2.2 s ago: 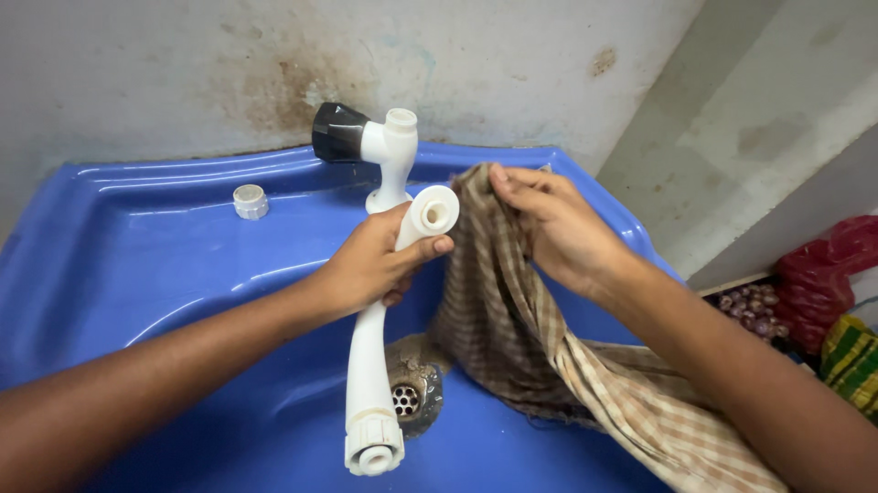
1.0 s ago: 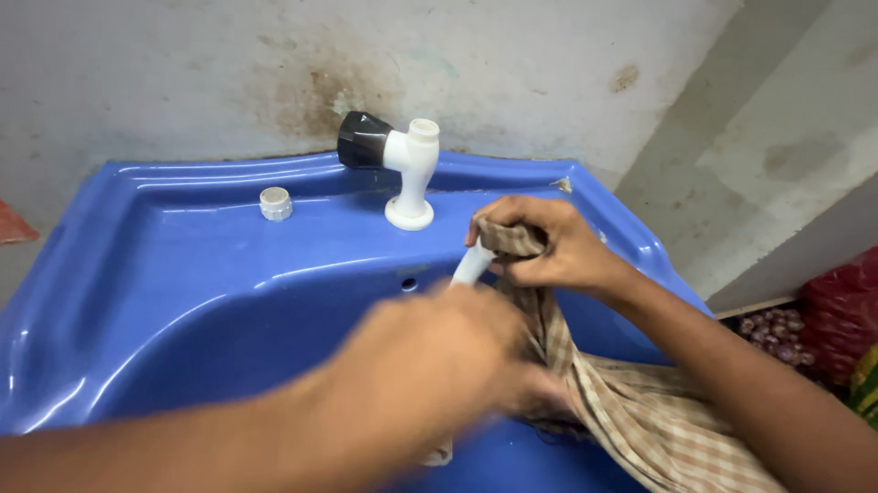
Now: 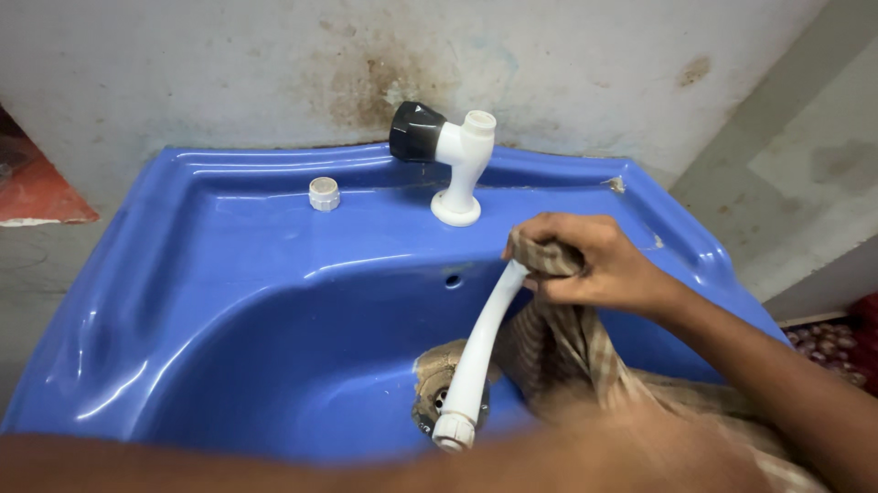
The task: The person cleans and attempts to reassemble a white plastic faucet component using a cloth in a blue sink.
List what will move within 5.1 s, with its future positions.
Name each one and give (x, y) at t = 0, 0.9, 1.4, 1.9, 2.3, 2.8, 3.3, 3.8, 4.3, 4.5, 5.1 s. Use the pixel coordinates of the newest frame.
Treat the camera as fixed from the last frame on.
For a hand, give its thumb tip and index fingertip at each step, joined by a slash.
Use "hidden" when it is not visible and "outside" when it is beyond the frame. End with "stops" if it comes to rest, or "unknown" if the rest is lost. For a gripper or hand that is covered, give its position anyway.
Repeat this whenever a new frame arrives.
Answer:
white curved faucet spout: (476, 349) (441, 344) (446, 356) (455, 355) (466, 368) (466, 367) (472, 365) (471, 370) (469, 372) (465, 372) (468, 380)
brown checkered cloth: (597, 363) (635, 377) (633, 380) (634, 377) (639, 387) (639, 389) (648, 392) stops
left hand: (627, 435)/(635, 368) (531, 291)/(526, 294) (537, 301)/(538, 300) (537, 294)/(528, 302) (544, 316)/(524, 327) (543, 308)/(529, 316) (545, 315)/(533, 321) (541, 320)/(524, 327) (534, 323)/(520, 331) (531, 320)/(521, 325) (536, 326)/(517, 335)
right hand: (542, 286)/(520, 250) (551, 275)/(546, 212) (557, 267)/(565, 230) (554, 264)/(561, 223) (554, 295)/(563, 237) (555, 274)/(558, 239) (546, 290)/(553, 237) (546, 302)/(520, 232) (542, 283)/(549, 253) (541, 279)/(538, 256) (544, 301)/(533, 251)

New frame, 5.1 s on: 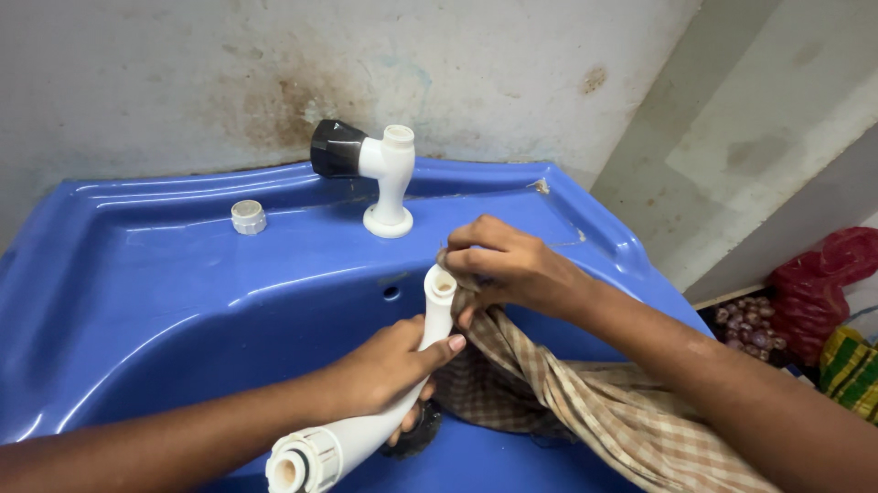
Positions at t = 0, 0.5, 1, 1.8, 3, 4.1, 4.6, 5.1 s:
white curved faucet spout: (401, 400) (393, 392) (395, 401) (397, 396) (389, 392) (369, 296) (356, 250) (327, 301)
left hand: (460, 336)/(446, 348) (452, 322)/(446, 324) (455, 332)/(446, 337) (458, 320)/(450, 323) (444, 316)/(427, 331) (418, 266)/(405, 248) (407, 244)/(402, 221) (395, 257)/(386, 243)
right hand: (465, 311)/(446, 264) (457, 293)/(453, 249) (465, 300)/(456, 264) (441, 300)/(450, 269) (445, 304)/(461, 259) (476, 245)/(449, 181) (469, 236)/(467, 246) (435, 294)/(426, 229)

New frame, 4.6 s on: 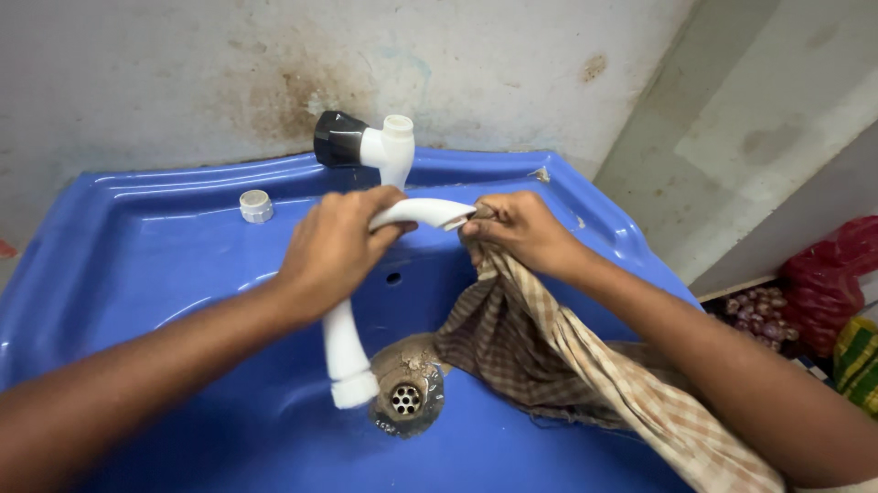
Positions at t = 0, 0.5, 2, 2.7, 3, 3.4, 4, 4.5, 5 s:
white curved faucet spout: (359, 233) (332, 283) (351, 405) (437, 234) (442, 214) (494, 325) (441, 312) (441, 249) (461, 203)
brown checkered cloth: (562, 353) (566, 370) (582, 414) (596, 382) (615, 403) (632, 412) (616, 443) (606, 398) (583, 370)
left hand: (408, 227)/(404, 205) (398, 241)/(389, 227) (420, 305)/(426, 301) (475, 272)/(452, 261) (423, 255)/(429, 215) (461, 301)/(459, 285) (446, 349)/(423, 356) (426, 292)/(423, 288) (470, 250)/(462, 244)
right hand: (470, 221)/(468, 232) (436, 276)/(426, 213) (442, 309)/(437, 289) (484, 227)/(484, 228) (504, 271)/(523, 273) (512, 371)/(502, 356) (457, 322)/(461, 302) (533, 221)/(492, 285) (511, 193)/(476, 207)

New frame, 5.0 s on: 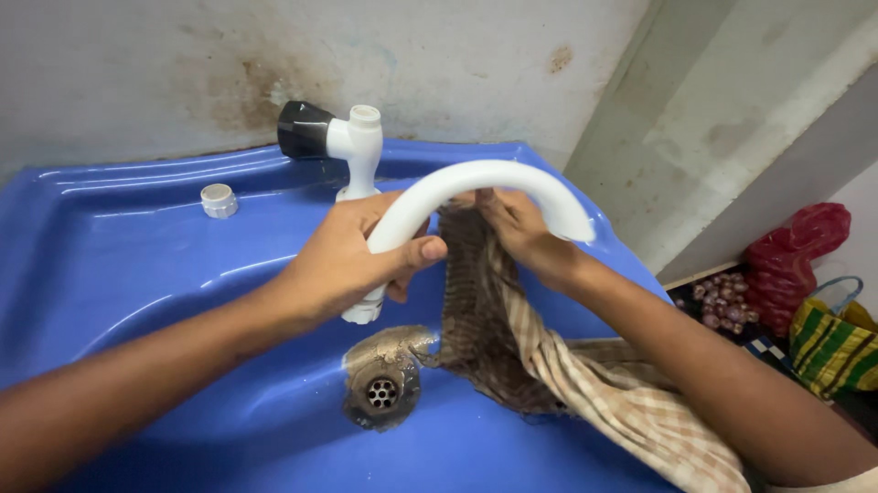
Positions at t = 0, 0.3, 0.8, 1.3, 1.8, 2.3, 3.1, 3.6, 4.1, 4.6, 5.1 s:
white curved faucet spout: (428, 192) (422, 175) (440, 174) (414, 209) (414, 218) (421, 237) (446, 216) (441, 184) (419, 155) (378, 163) (383, 228)
brown checkered cloth: (556, 356) (547, 345) (545, 344) (553, 379) (555, 379) (556, 376) (557, 360) (549, 346) (542, 343) (546, 353) (540, 358)
left hand: (438, 239)/(431, 234) (422, 224)/(434, 224) (459, 284)/(435, 237) (437, 309)/(418, 254) (425, 282)/(391, 254) (401, 220)/(398, 256) (410, 198)/(380, 238) (391, 163)/(375, 176) (360, 125)/(339, 147) (370, 176)/(339, 195) (393, 259)/(381, 224)
right hand: (480, 182)/(446, 197) (496, 170)/(450, 187) (478, 207)/(461, 153) (429, 269)/(405, 233) (435, 255)/(409, 248) (448, 235)/(421, 260) (459, 222)/(435, 237) (478, 203)/(430, 222) (499, 261)/(446, 178) (468, 247)/(448, 216) (470, 272)/(450, 222)

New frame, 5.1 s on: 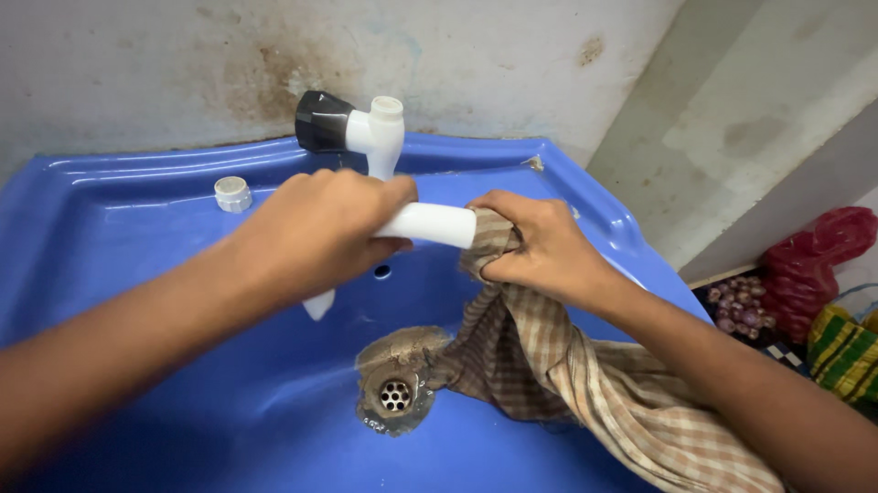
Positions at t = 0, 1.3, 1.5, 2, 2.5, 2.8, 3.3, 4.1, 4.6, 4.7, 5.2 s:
white curved faucet spout: (398, 220) (385, 262) (379, 277) (327, 313) (314, 316) (314, 318) (347, 333) (381, 416) (383, 438) (382, 438) (385, 426)
brown checkered cloth: (556, 359) (550, 343) (532, 341) (516, 343) (527, 371) (533, 371) (534, 386) (530, 400) stops
left hand: (407, 253)/(396, 217) (397, 284)/(416, 217) (411, 295)/(432, 208) (415, 311)/(412, 231) (404, 306)/(394, 235) (400, 316)/(404, 232) (402, 350)/(418, 278) (396, 403)/(414, 357) (390, 415)/(420, 380) (397, 397)/(420, 378) (393, 367)/(418, 363)
right hand: (486, 268)/(467, 216) (499, 184)/(476, 215) (466, 201)/(431, 216) (470, 219)/(445, 233) (423, 283)/(391, 215) (450, 266)/(409, 214) (438, 291)/(402, 262) (442, 348)/(413, 326) (448, 360)/(420, 346) (448, 360)/(419, 344) (439, 345)/(412, 324)

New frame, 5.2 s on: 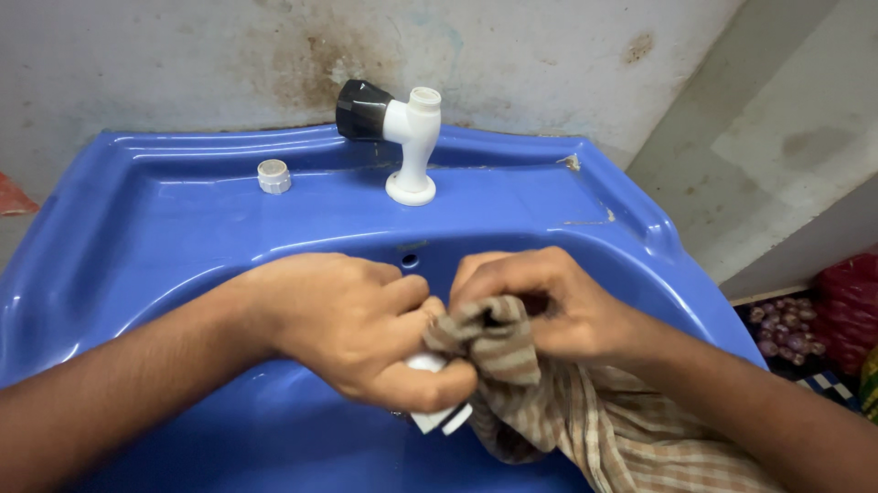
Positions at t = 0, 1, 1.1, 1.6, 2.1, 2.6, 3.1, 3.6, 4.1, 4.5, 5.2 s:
white curved faucet spout: (425, 414) (376, 270) (376, 270) (360, 269) (360, 271) (350, 277) (359, 263) (387, 245) (384, 259) (382, 262) (371, 250)
brown checkered cloth: (569, 408) (541, 372) (541, 371) (546, 381) (546, 375) (548, 352) (549, 374) (565, 387) (568, 387) (568, 388) (560, 380)
left hand: (435, 356)/(464, 355) (435, 285)/(439, 205) (438, 278)/(437, 199) (429, 277)/(436, 210) (443, 275)/(444, 207) (428, 275)/(439, 227) (422, 271)/(448, 201) (417, 275)/(437, 202) (441, 300)/(436, 221) (441, 302)/(434, 221) (429, 291)/(423, 212)
right hand: (484, 339)/(457, 316) (477, 253)/(451, 228) (480, 244)/(451, 227) (460, 262)/(437, 225) (487, 223)/(446, 227) (518, 185)/(468, 203) (469, 271)/(449, 220) (466, 295)/(461, 230) (477, 309)/(456, 255) (471, 308)/(453, 279) (498, 235)/(466, 199)

